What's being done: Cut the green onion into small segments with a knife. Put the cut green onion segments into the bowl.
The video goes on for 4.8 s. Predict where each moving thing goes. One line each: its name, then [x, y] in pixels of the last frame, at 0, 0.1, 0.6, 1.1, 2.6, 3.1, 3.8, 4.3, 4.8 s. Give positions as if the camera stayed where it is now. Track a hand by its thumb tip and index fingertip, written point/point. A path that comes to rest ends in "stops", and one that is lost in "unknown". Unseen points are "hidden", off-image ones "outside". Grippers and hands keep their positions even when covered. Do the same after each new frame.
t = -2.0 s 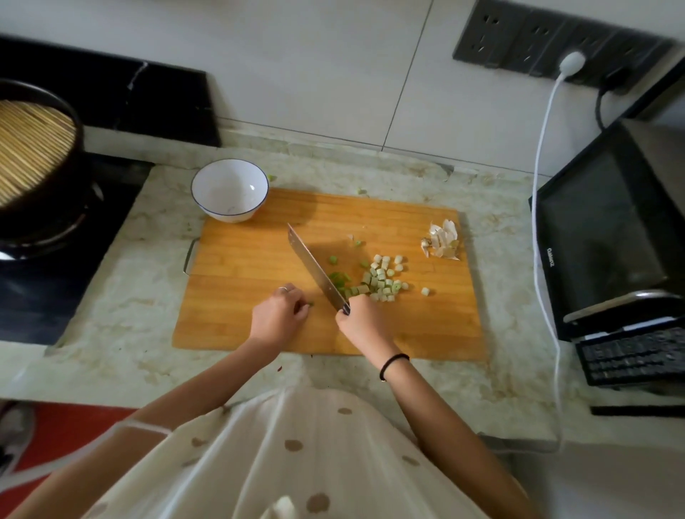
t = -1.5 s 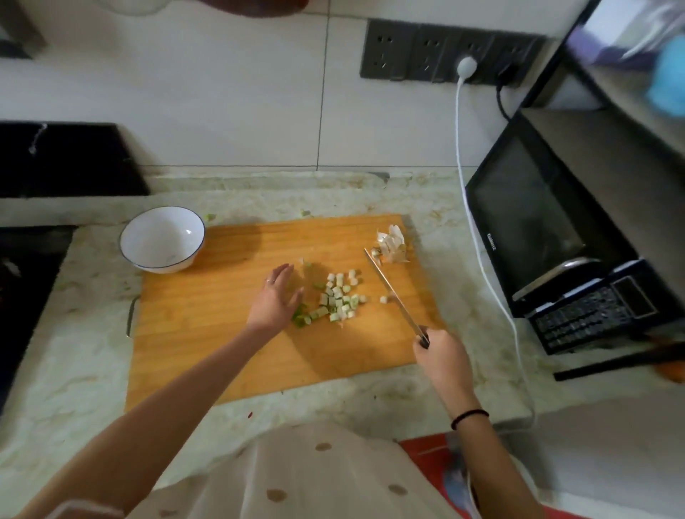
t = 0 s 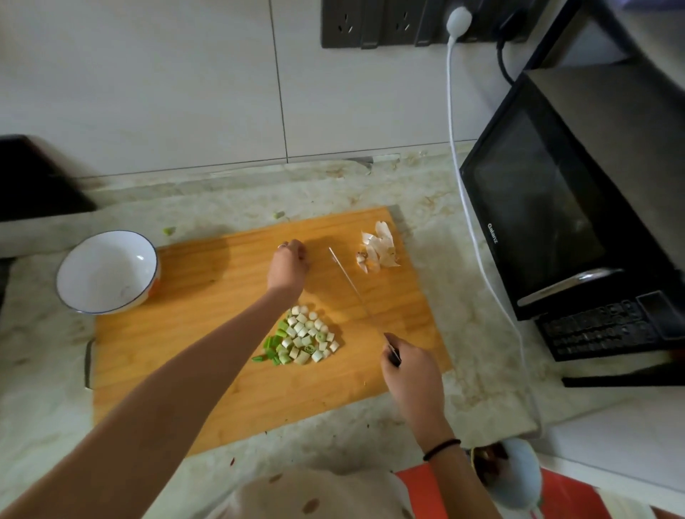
cleaver with black handle: [367, 310] [375, 297] [365, 250] [319, 213] [340, 260] [365, 326] [359, 365] [333, 354] [333, 356]
chopped green onion segments: [301, 337] [301, 337] [301, 337] [301, 337] [301, 337] [305, 331] [306, 334] [310, 321] [313, 316]
left hand: [298, 261]/[302, 252] [321, 259]/[330, 253] [349, 271]/[348, 251] [195, 224]/[165, 212] [277, 265]/[283, 261] [310, 339]/[283, 297] [270, 322]/[275, 302] [330, 329]/[303, 298] [324, 324]/[307, 305]
right hand: [388, 345]/[381, 334] [392, 334]/[386, 322] [374, 290]/[382, 307] [332, 248]/[336, 261] [357, 288]/[352, 295] [377, 358]/[380, 374] [360, 384]/[366, 412] [332, 377]/[337, 403] [329, 380]/[329, 408]

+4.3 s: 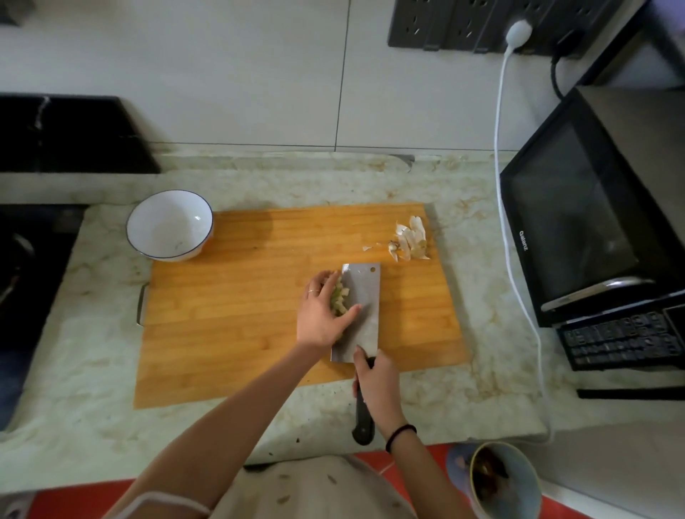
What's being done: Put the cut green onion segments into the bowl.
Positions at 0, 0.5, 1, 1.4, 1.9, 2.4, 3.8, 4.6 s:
cleaver with black handle: [360, 326] [360, 328] [361, 332] [361, 332] [350, 323] [278, 246] [198, 203] [411, 347]
chopped green onion segments: [339, 296] [342, 293] [346, 295] [344, 296] [344, 297] [270, 228] [179, 214] [174, 229]
left hand: [360, 303]/[337, 273] [354, 299]/[340, 280] [353, 303]/[342, 285] [347, 300]/[342, 290] [355, 291]/[354, 283] [276, 215]/[276, 209] [179, 202]/[165, 202] [338, 348]/[338, 309]
right hand: [356, 348]/[358, 371] [353, 349]/[350, 374] [352, 349]/[353, 374] [352, 350]/[355, 371] [339, 338]/[338, 355] [268, 267]/[271, 285] [203, 231]/[211, 248] [412, 371]/[405, 395]

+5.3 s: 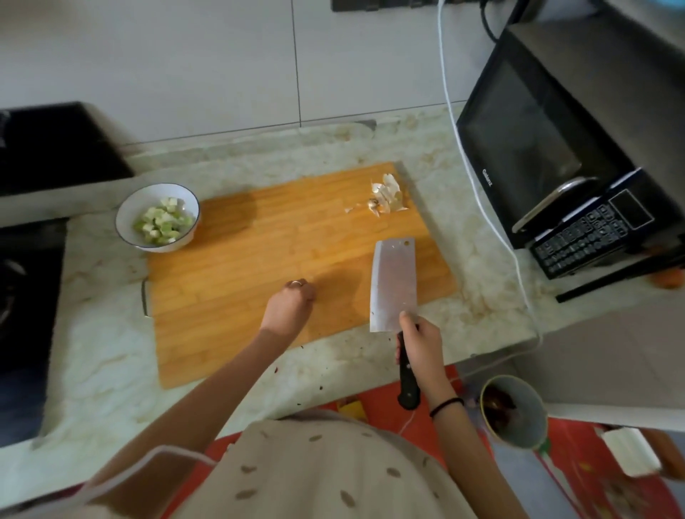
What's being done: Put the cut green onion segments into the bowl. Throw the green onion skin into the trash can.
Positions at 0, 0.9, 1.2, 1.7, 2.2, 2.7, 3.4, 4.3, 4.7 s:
cleaver with black handle: [395, 302] [302, 272] [302, 273] [308, 270] [328, 270] stops
papery green onion skins: [386, 195] [386, 195] [386, 195] [386, 195] [386, 195] [356, 191] [400, 179] [408, 193] [453, 240]
left hand: [301, 301]/[310, 299] [157, 218]/[158, 215] [172, 234]/[186, 211] [241, 249]/[258, 239] [321, 222]/[333, 217] [338, 223]/[350, 216] [330, 231]/[345, 223] [334, 236]/[350, 228] [320, 253]/[336, 250]
right hand: [402, 316]/[401, 341] [313, 290]/[321, 304] [314, 292]/[322, 301] [333, 300]/[340, 268] [364, 223]/[398, 182] [341, 208]/[350, 192] [394, 179]/[396, 179] [399, 200]/[402, 198] [393, 217]/[389, 220]

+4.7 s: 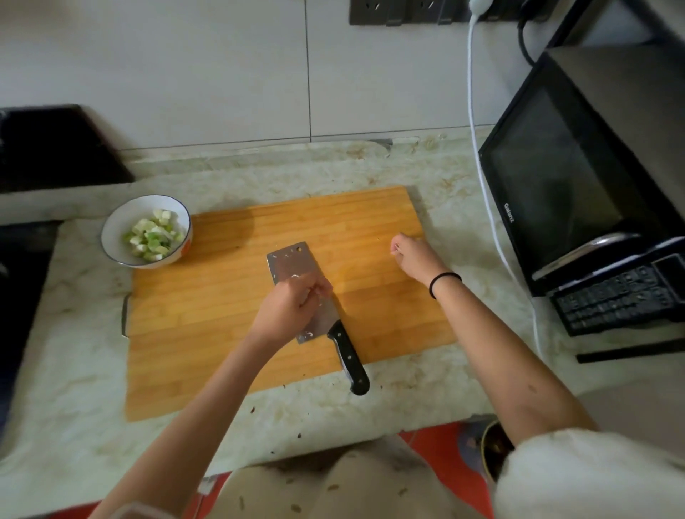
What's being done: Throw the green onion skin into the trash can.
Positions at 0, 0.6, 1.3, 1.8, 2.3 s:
papery green onion skins: [463, 288] [565, 429] outside outside [586, 472]
left hand: [310, 290]/[328, 289] [435, 336]/[451, 345] outside [584, 488]/[589, 498] [569, 472]/[577, 482]
right hand: [399, 250]/[395, 252] [540, 409]/[534, 415] outside unknown

